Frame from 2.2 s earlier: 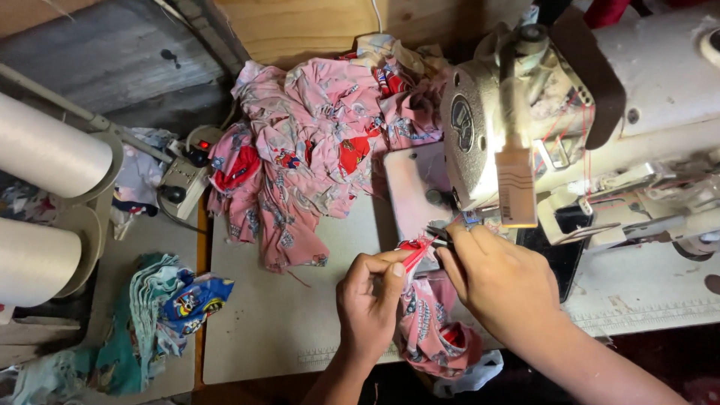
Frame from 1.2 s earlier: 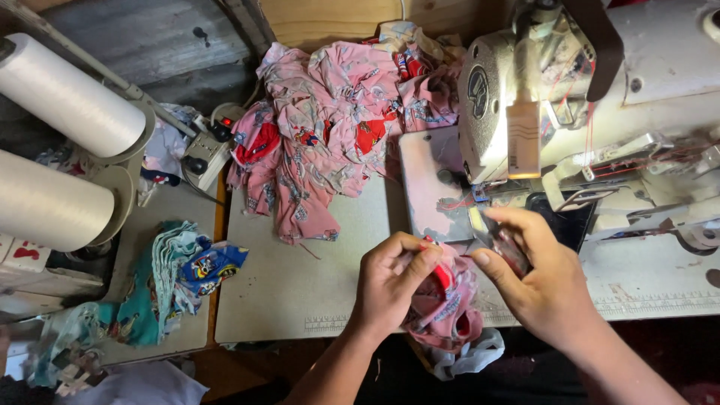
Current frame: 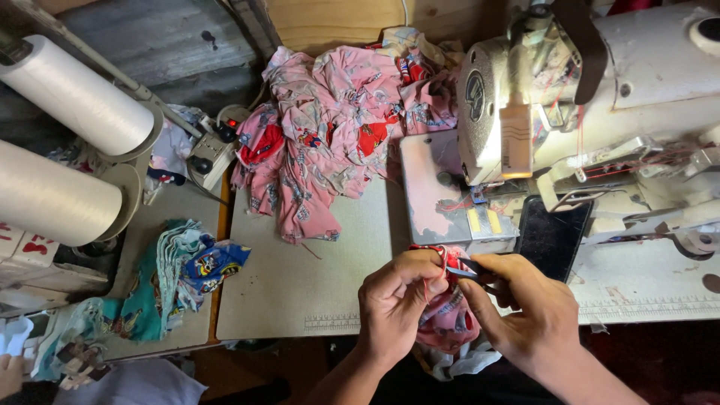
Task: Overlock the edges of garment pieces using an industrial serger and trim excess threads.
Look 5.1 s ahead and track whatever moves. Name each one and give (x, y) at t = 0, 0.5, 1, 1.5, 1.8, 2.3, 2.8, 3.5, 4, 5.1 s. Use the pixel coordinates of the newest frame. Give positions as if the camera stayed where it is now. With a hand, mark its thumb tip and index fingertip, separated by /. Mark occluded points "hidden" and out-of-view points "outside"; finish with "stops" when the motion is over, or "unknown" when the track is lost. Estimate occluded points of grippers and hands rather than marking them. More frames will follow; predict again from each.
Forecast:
red and pink printed garment: (447, 309) (450, 301) (450, 303) (455, 301) (408, 264) (363, 168) (378, 303) (402, 302) (407, 289) (415, 293)
red-handled thread snips: (472, 272) (505, 298) (511, 278) (472, 262) (589, 251) (686, 271) stops
left hand: (440, 279)/(440, 277) (446, 285)/(442, 280) (433, 249)/(440, 252) (445, 260)/(448, 262) (345, 218)/(360, 189) (319, 33)/(308, 16) (387, 119)/(361, 109) (348, 198)/(362, 173) (413, 271)/(415, 283) (431, 309)/(420, 309)
right hand: (467, 281)/(469, 258) (451, 311)/(485, 276) (480, 274)/(491, 238) (470, 269)/(476, 259) (586, 257)/(597, 249) (528, 248)/(535, 225) (378, 335)/(401, 238) (504, 305)/(496, 299) (482, 278)/(484, 300) (483, 319)/(477, 300)

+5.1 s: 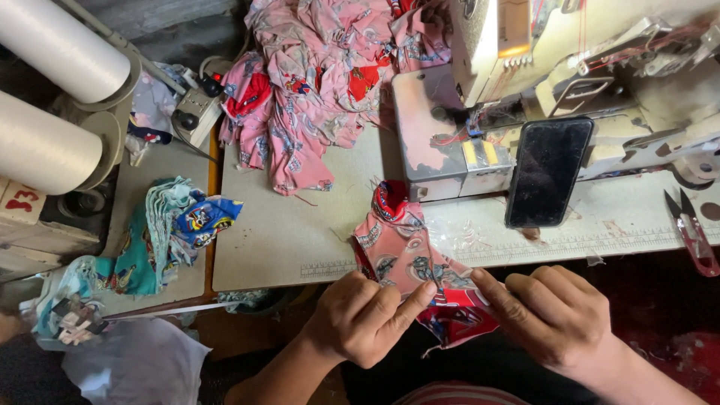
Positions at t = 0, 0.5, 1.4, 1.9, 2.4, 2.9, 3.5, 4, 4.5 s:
red and pink printed garment: (414, 268) (430, 259) (422, 237) (423, 241) (414, 224) (427, 206) (440, 211) (436, 203) (487, 231)
left hand: (430, 284)/(419, 284) (420, 295)/(420, 285) (453, 142)/(456, 125) (452, 145)/(449, 129) (420, 121)/(429, 83) (402, 198)/(401, 211) (399, 246)/(399, 269) (378, 266)/(394, 260) (92, 274)/(95, 281)
right hand: (483, 293)/(478, 273) (501, 293)/(496, 270) (481, 233)/(468, 254) (471, 273)/(452, 273) (470, 240)/(457, 270) (628, 259)/(631, 244) (610, 219)/(612, 190) (649, 210)/(652, 190) (418, 278)/(423, 279)

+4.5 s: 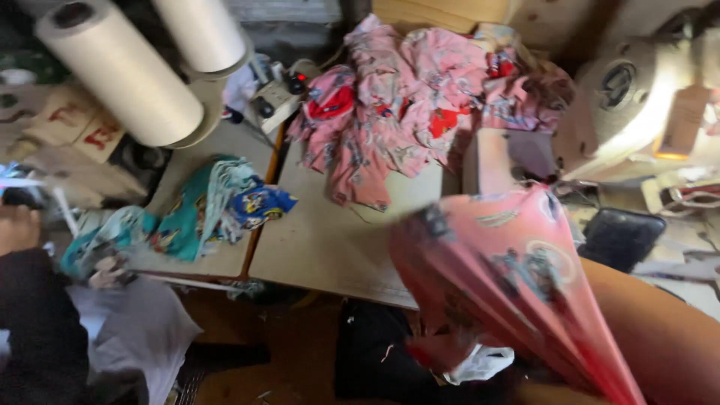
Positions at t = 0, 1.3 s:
red and pink printed garment: (512, 287) (499, 349)
left hand: (126, 222)/(127, 229) (518, 274)/(575, 317)
right hand: (453, 315)/(453, 317) (548, 363)/(578, 239)

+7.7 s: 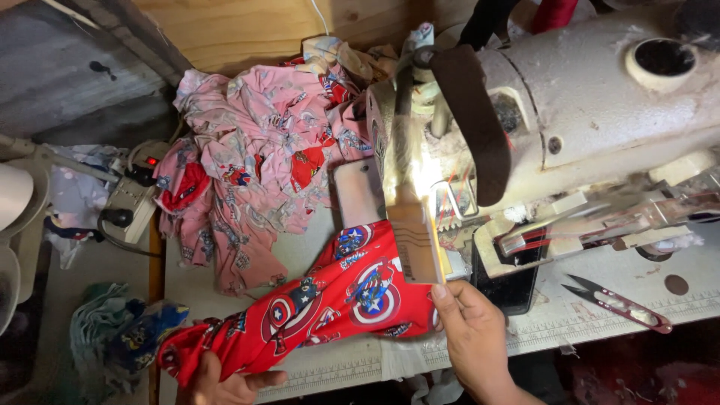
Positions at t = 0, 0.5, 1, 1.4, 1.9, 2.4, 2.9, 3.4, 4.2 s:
red and pink printed garment: (321, 298) (376, 257) (385, 240) (343, 208) (339, 285) (327, 299) (338, 299) (347, 311) (347, 309)
red-handled thread snips: (619, 304) (619, 304) (619, 304) (615, 274) (521, 308) (426, 345) (487, 378) (468, 355) (470, 383)
left hand: (213, 345)/(260, 345) (351, 241)/(354, 217) (419, 183)/(406, 178) (302, 133)/(295, 124) (388, 322)/(378, 306) (389, 344)/(382, 345) (388, 368)/(398, 380) (404, 370)/(426, 357) (405, 378)/(433, 366)

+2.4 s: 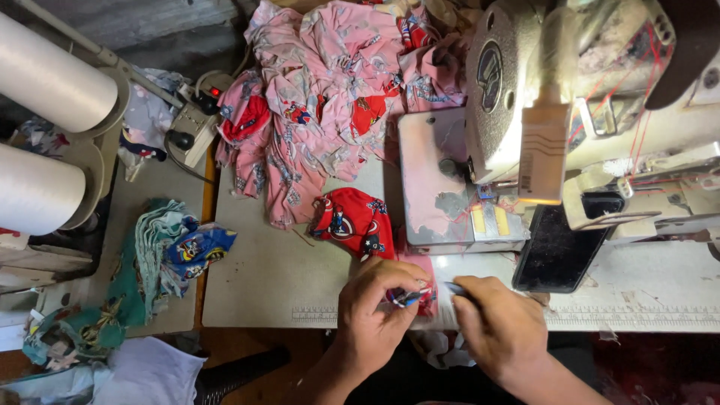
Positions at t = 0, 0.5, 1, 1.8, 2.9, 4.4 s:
red and pink printed garment: (369, 236) (377, 233) (384, 238) (385, 238) (389, 241) (381, 246)
red-handled thread snips: (461, 292) (527, 326) (508, 306) (507, 331) (486, 334) (462, 320)
left hand: (422, 288)/(416, 287) (417, 309)/(427, 320) (435, 311)/(462, 300) (434, 319)/(468, 309) (415, 307)/(427, 303) (419, 306)/(420, 269)
right hand: (461, 297)/(460, 279) (473, 310)/(470, 304) (480, 306)/(473, 280) (461, 322)/(462, 319) (458, 336)/(453, 297) (451, 324)/(458, 311)

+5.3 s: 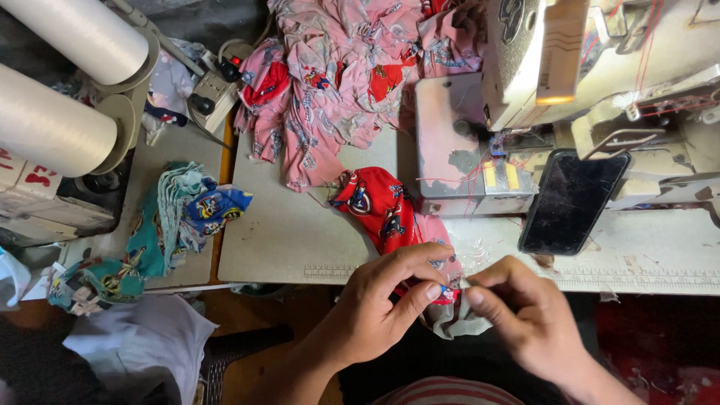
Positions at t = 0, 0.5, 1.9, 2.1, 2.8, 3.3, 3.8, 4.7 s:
red and pink printed garment: (396, 225) (407, 229) (476, 322) (389, 232) (459, 244) (461, 231) (440, 190) (409, 250)
red-handled thread snips: (495, 295) (679, 218) outside stops
left hand: (436, 286)/(447, 248) (331, 184)/(323, 181) (423, 308)/(409, 292) (412, 116)/(404, 121) (486, 141)/(491, 132) (488, 131)/(492, 114) (403, 119)/(405, 91) (339, 255)/(354, 202)
right hand: (469, 297)/(475, 296) (669, 234)/(684, 206) outside/(543, 372) (440, 281)/(435, 257) (506, 299)/(503, 288) (500, 296)/(500, 281) (509, 225)/(499, 216) (498, 310)/(493, 293)

